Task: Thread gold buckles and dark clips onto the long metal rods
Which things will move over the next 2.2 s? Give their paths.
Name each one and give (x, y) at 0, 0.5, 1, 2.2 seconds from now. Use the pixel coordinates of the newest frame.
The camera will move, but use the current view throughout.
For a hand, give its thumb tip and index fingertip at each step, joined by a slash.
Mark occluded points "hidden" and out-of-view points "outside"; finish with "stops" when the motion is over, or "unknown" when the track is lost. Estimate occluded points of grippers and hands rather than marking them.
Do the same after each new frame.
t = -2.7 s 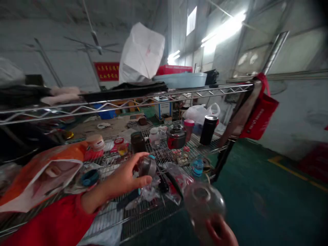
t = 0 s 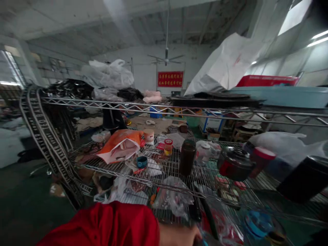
gray jug lid with teal tab: (202, 241) hidden hidden (161, 128)
dark blue bottle cap: (141, 162) (141, 162) (137, 159) (191, 139)
left hand: outside (146, 181)/(149, 160) (124, 161)/(123, 150) (209, 135)/(202, 132)

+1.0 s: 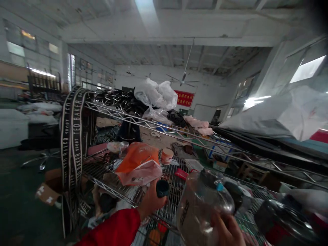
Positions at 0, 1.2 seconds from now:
dark blue bottle cap: (162, 188) (235, 181)
left hand: (164, 198)/(162, 181) (296, 199)/(275, 187)

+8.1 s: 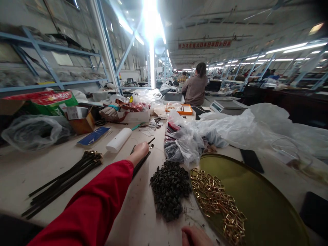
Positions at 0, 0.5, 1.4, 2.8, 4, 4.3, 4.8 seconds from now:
long dark flat strip: hidden (154, 137) outside outside outside outside outside

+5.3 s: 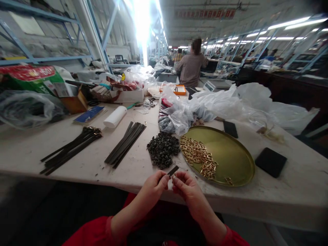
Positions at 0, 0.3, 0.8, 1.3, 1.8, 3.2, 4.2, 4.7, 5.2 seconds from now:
long dark flat strip: (170, 174) (171, 177) (166, 187) (164, 192) (167, 192) (162, 205) (163, 203) stops
small gold buckle: (174, 177) (173, 181) (174, 185) (168, 194) (165, 197) (165, 208) (162, 202) stops
left hand: (168, 176)/(168, 184) (169, 179)/(169, 187) (163, 190)/(165, 196) (163, 195)/(166, 197) (167, 197)/(165, 201) (164, 210)/(161, 211) (163, 203)/(163, 207) (162, 201)/(165, 205) (162, 199)/(165, 204)
right hand: (175, 178)/(176, 176) (171, 181)/(168, 180) (174, 185)/(171, 178) (168, 192)/(168, 189) (167, 194)/(166, 196) (168, 212)/(170, 215) (169, 207)/(168, 207) (168, 206)/(168, 208) (166, 209)/(163, 201)

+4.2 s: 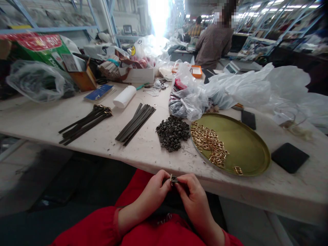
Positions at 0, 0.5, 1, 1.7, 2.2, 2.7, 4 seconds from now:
long dark flat strip: (172, 180) (172, 180) (170, 180) (169, 177) (173, 183) (135, 199) (139, 189)
small gold buckle: (171, 180) (172, 178) (171, 179) (171, 176) (176, 184) (177, 179) (177, 180)
left hand: (172, 180)/(171, 184) (171, 179)/(173, 182) (170, 177)/(172, 181) (170, 177)/(171, 184) (173, 185)/(173, 170) (172, 187)/(175, 169) (173, 186)/(175, 180)
right hand: (178, 184)/(176, 184) (177, 184)/(175, 185) (174, 186)/(171, 179) (176, 189)/(170, 179) (182, 184)/(179, 180) (183, 184)/(180, 181) (183, 182)/(182, 183)

